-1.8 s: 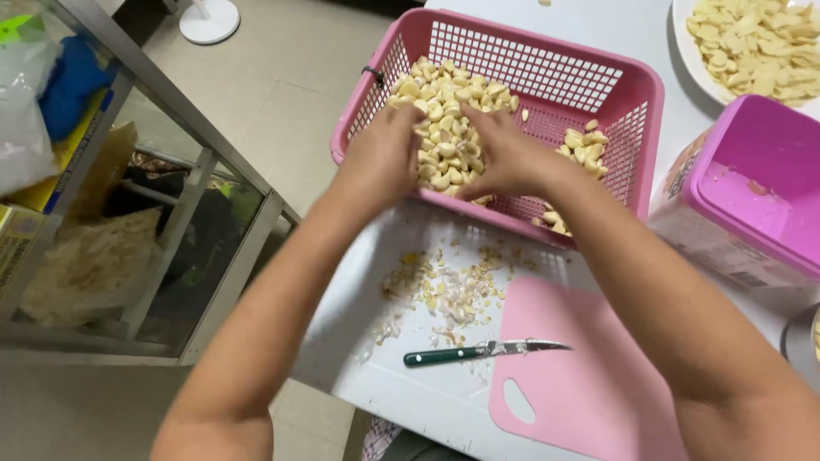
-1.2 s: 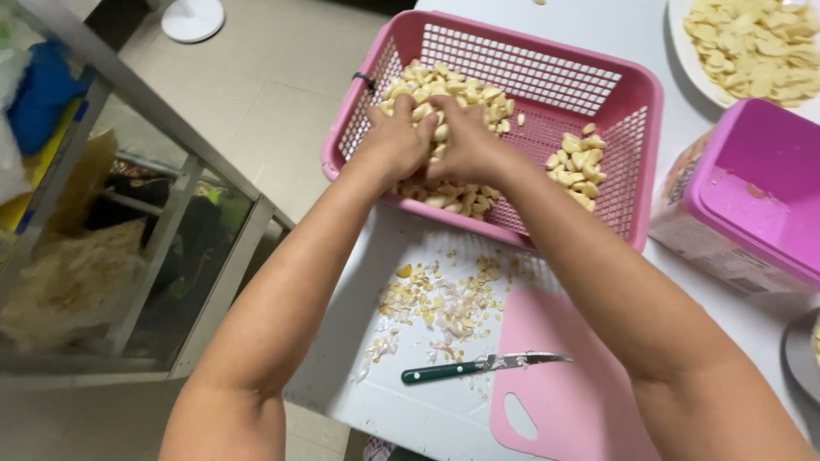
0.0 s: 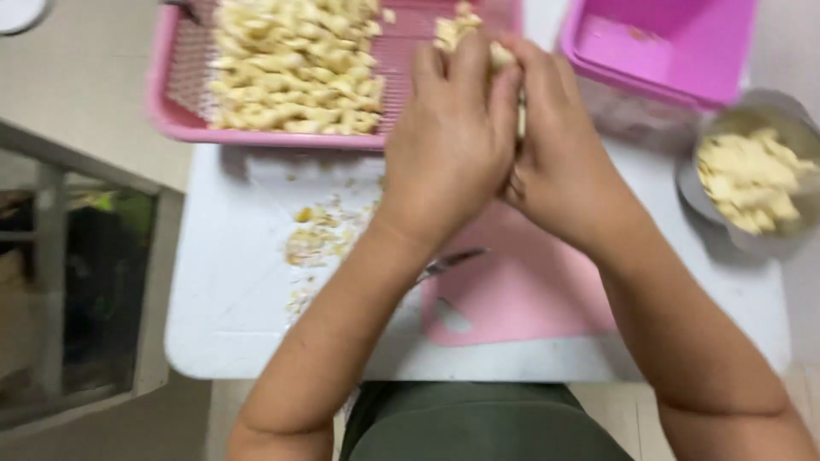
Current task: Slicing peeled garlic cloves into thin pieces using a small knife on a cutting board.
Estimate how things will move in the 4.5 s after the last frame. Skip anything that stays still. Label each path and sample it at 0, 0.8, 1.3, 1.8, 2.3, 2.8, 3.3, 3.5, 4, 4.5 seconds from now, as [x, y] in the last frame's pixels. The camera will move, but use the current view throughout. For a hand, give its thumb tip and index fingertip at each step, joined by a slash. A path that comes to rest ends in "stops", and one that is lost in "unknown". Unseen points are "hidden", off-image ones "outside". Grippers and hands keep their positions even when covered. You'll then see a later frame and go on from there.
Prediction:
double handful of peeled garlic cloves: [510, 96] [617, 248] [622, 231] [577, 255] stops
left hand: [516, 75]/[494, 48] [618, 209]/[612, 202] [607, 232]/[626, 194] [402, 142]/[414, 124] [378, 133]/[388, 128] [382, 166]/[395, 145] [384, 165]/[391, 147] [373, 168]/[393, 146] [318, 118]/[320, 118] [244, 88]/[247, 67]
right hand: [462, 146]/[497, 42] [592, 281]/[631, 205] [622, 246]/[631, 191] [422, 47]/[406, 27] [367, 31]/[365, 30] [380, 80]/[356, 52] [374, 117]/[362, 62] [377, 115]/[362, 63] [345, 65]/[347, 51] [235, 30]/[242, 56]

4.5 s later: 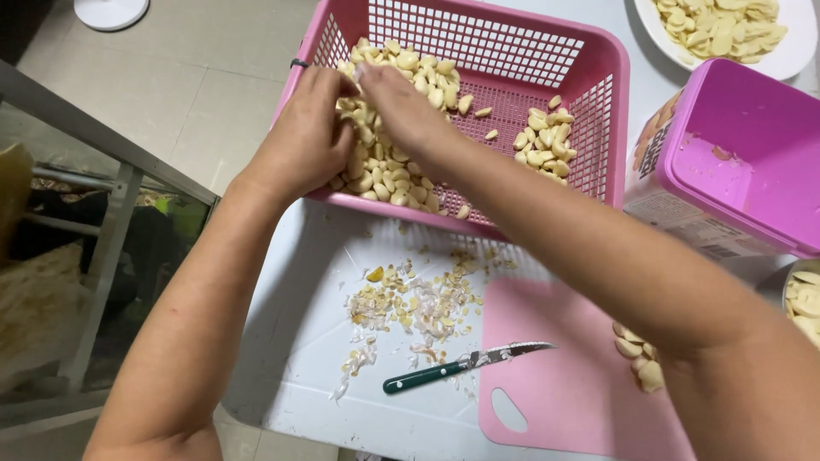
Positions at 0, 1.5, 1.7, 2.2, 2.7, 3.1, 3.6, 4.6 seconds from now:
small bunch of garlic cloves: hidden hidden hidden [413, 106] [466, 132] [465, 164] [638, 230] hidden
left hand: [345, 121]/[352, 101] [417, 125]/[424, 114] [407, 125]/[414, 105] [384, 99]/[388, 82] [382, 101]/[387, 84] [381, 91]/[383, 73] [540, 299]/[553, 274] [479, 395]/[484, 362]
right hand: [355, 67]/[345, 86] [448, 191]/[442, 123] [431, 177]/[428, 129] [405, 129]/[394, 109] [448, 153]/[448, 156] [454, 178]/[463, 181] [647, 210]/[627, 204] [693, 354]/[681, 332]

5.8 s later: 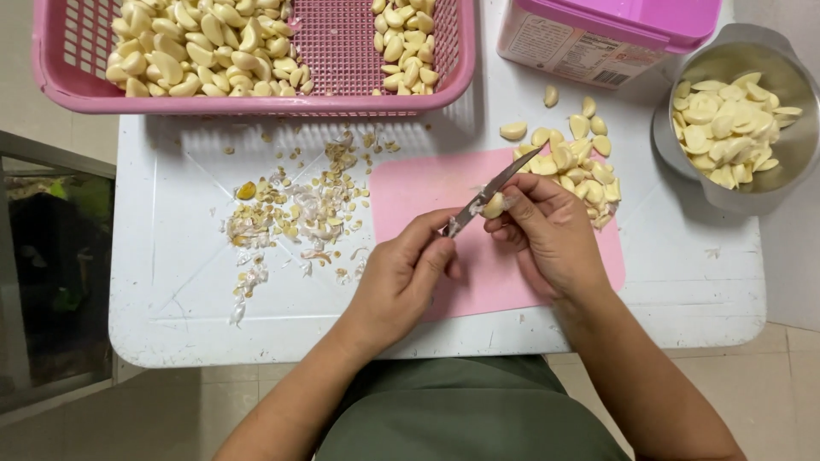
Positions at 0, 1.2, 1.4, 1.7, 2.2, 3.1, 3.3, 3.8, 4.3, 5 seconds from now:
small green-handled knife: [454, 227] [465, 234] [462, 231] [454, 230] [419, 221] [376, 223] [357, 224] [336, 226] [400, 243] [434, 236]
peeled garlic clove: [493, 205] [488, 209] [487, 206] [482, 218] [484, 227] [442, 214] [444, 46] hidden hidden hidden
peeled garlic clove: [512, 131] [512, 131] [512, 131] [512, 131] [512, 131] [512, 131] [512, 131] [512, 131] [508, 127] [466, 208]
left hand: [445, 240]/[464, 212] [456, 246]/[474, 211] [455, 243]/[473, 213] [444, 242]/[465, 214] [410, 232]/[428, 203] [374, 237]/[370, 195] [354, 240]/[345, 194] [332, 245]/[325, 202] [396, 259]/[398, 217] [433, 251]/[446, 204]
right hand: [509, 190]/[501, 185] [491, 210]/[492, 184] [487, 212]/[490, 184] [489, 224]/[486, 194] [494, 234]/[478, 203] [447, 224]/[439, 198] [452, 56]/[439, 37] [528, 39]/[510, 51] [509, 124]/[508, 122] [467, 218]/[457, 197]

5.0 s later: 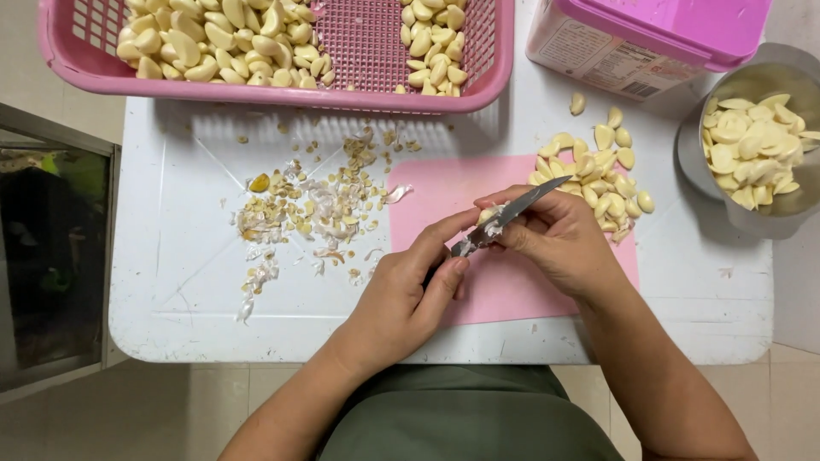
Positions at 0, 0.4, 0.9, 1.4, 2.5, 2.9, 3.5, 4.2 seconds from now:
small green-handled knife: [461, 247] [463, 246] [470, 235] [470, 244] [469, 261] [466, 252] [446, 242] [356, 238]
left hand: [461, 264]/[477, 215] [461, 267]/[474, 220] [462, 244]/[481, 220] [462, 256]/[483, 232] [465, 272]/[476, 228] [457, 263]/[481, 224] [434, 254]/[457, 208] [349, 257]/[358, 210]
right hand: [493, 229]/[482, 205] [495, 234]/[481, 210] [486, 230]/[487, 213] [495, 234]/[490, 208] [483, 251]/[507, 166] [483, 248]/[513, 165] [481, 239]/[505, 160] outside

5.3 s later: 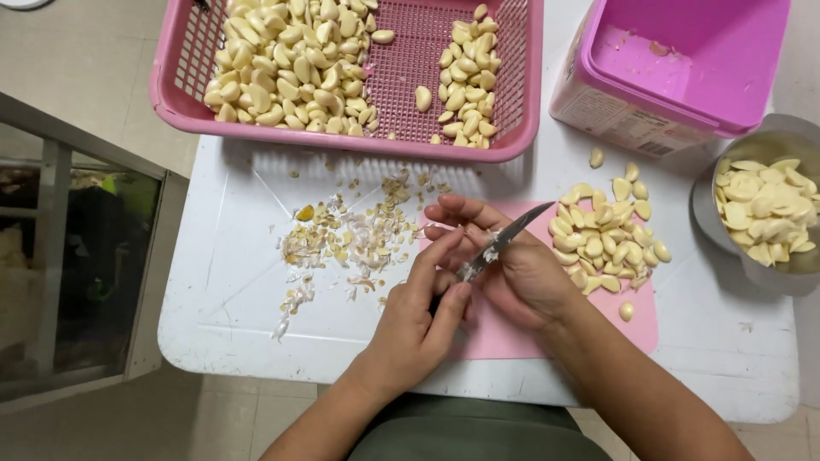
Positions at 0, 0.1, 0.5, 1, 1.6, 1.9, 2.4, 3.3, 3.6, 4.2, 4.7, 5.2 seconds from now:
small green-handled knife: [469, 270] [464, 267] [455, 273] [405, 232] [383, 230] [393, 232] [471, 276] [443, 312] [456, 317] [466, 314] [473, 306] [438, 306]
peeled garlic clove: hidden hidden hidden hidden hidden hidden [574, 219] [512, 270] [507, 272] [508, 272] [509, 273] [537, 313]
left hand: [462, 290]/[463, 235] [460, 286]/[463, 236] [450, 291]/[466, 246] [400, 252]/[411, 213] [381, 248]/[371, 211] [389, 250]/[385, 216] [469, 291]/[464, 249] [437, 339]/[443, 317] [442, 350]/[459, 312] [445, 359]/[468, 318] [444, 351]/[472, 312] [436, 335]/[441, 289]
right hand: [460, 238]/[443, 205] [464, 239]/[443, 207] [463, 242]/[423, 223] [433, 233]/[403, 236] [467, 93]/[448, 102] [540, 149]/[551, 144] [579, 225]/[569, 211] [511, 279]/[514, 264] [507, 280]/[509, 274] [505, 277]/[512, 274] [508, 277]/[515, 272] [571, 227]/[561, 216]

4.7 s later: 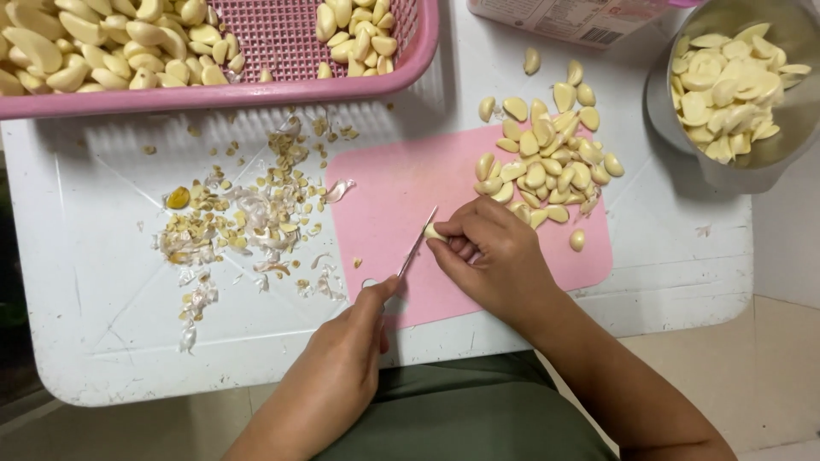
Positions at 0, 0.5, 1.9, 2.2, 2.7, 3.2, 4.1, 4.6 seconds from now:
small green-handled knife: [398, 278] [355, 289] [410, 285] [417, 269] [376, 251] [410, 285] [399, 287] [417, 277]
peeled garlic clove: [434, 232] [471, 273] stops
left hand: [370, 337]/[399, 285] [356, 324]/[357, 267] [409, 301]/[420, 253] [406, 286]/[422, 245] [376, 271]/[391, 223] [413, 301]/[428, 246] [403, 301]/[419, 250] [408, 293]/[421, 252]
right hand: [432, 239]/[437, 233] [497, 167]/[486, 153] [439, 234]/[435, 224] [444, 225]/[436, 218] [447, 235]/[439, 223] [442, 244]/[449, 225] [443, 234]/[438, 225] [446, 226]/[439, 220]

